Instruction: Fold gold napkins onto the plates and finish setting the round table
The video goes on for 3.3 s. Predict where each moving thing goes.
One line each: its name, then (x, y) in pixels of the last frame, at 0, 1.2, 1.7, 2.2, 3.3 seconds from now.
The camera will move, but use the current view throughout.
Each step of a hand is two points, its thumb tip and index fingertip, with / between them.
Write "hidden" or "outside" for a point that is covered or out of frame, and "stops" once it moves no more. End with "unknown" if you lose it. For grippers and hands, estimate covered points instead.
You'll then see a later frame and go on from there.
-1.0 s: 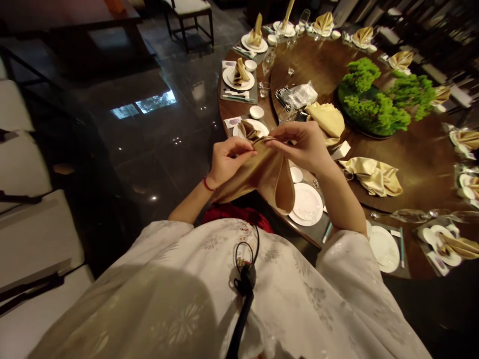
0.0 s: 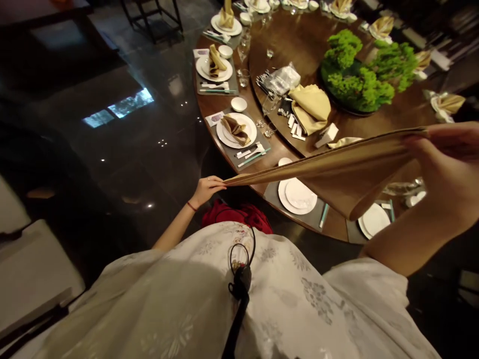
gold cloth napkin: (341, 170) (281, 166) (278, 170) (271, 174) (261, 181)
left hand: (226, 186)/(226, 187) (248, 178)/(248, 179) (243, 178)/(243, 179) (242, 179)/(239, 178) (240, 179)/(240, 180)
right hand: (404, 143)/(413, 122) (268, 203)/(264, 199) (272, 206)/(269, 206) (267, 203)/(265, 206) (265, 202)/(263, 204)

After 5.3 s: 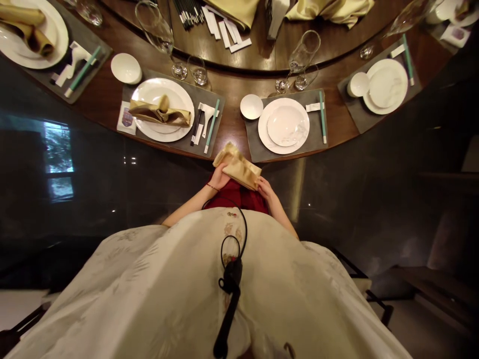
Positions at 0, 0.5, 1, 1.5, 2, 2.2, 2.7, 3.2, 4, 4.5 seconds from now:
gold cloth napkin: (238, 167) (256, 179) (239, 153) (232, 153) (228, 151) (230, 151) (241, 159) (266, 145) (291, 131) (286, 132)
left hand: (230, 162)/(234, 160) (250, 174)/(252, 162) (236, 145)/(236, 147) (233, 152)/(234, 156) (232, 152)/(231, 156) (234, 150)/(235, 153) (234, 156)/(236, 150) (267, 146)/(276, 139) (288, 129)/(297, 124) (252, 126)/(260, 115)

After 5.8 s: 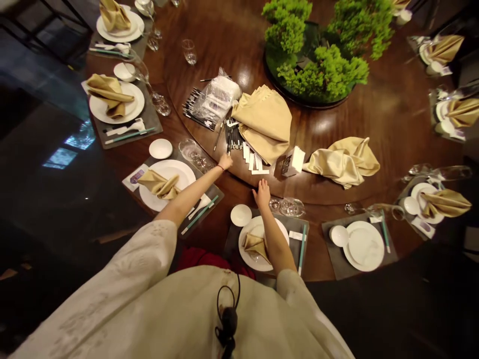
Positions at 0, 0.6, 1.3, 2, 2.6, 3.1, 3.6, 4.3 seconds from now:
slim black utensil packet: (228, 143) (281, 233) (285, 253) stops
left hand: (231, 157)/(233, 158) (265, 264)/(266, 252) (248, 260)/(247, 248) (251, 258)/(250, 249) (245, 235)/(245, 229) (244, 183)/(245, 177) (244, 182)/(248, 178) (244, 186)/(245, 174)
right hand: (255, 188)/(259, 181) (281, 243)/(275, 238) (286, 252)/(285, 251) (286, 252)/(285, 249) (297, 258)/(299, 258) (303, 195)/(301, 192) (268, 149)/(269, 150) (312, 248)/(310, 248)

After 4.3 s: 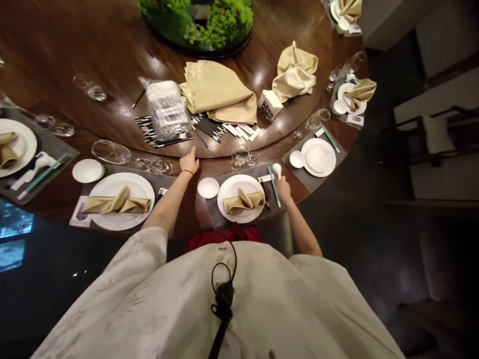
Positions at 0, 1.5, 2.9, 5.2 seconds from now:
white spoon: (278, 172) (267, 190) stops
left hand: (198, 162)/(193, 150) (190, 204)/(189, 200) (198, 211)/(200, 208) (183, 142)/(170, 137)

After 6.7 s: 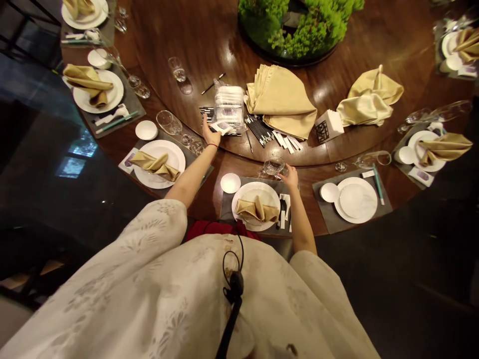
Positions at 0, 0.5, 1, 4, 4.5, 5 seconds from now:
white and purple wet wipe packet: (220, 127) (214, 199) (225, 214) hidden (225, 219) (225, 219)
left hand: (221, 131)/(207, 114) (212, 210)/(200, 194) (226, 223)/(219, 215) unknown
right hand: (278, 172)/(286, 164) (279, 172)/(286, 163) (291, 179)/(298, 169) unknown

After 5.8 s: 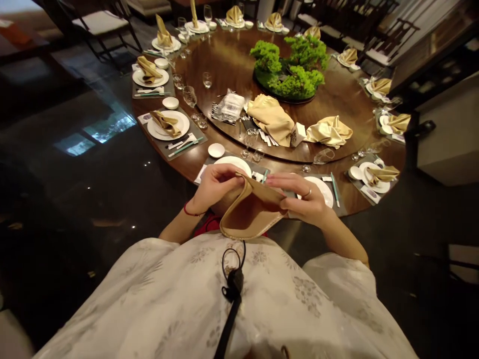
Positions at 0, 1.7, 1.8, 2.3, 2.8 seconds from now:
gold cloth napkin: (247, 207) (350, 172) (348, 163) (331, 152) (320, 165)
left hand: (248, 179)/(245, 178) (332, 172)/(334, 163) (346, 173)/(339, 168) (337, 169)/(322, 169) (324, 164)/(317, 161)
right hand: (277, 205)/(283, 209) (361, 177)/(356, 165) (344, 176)/(342, 164) (339, 169)/(337, 166) (333, 155)/(323, 157)

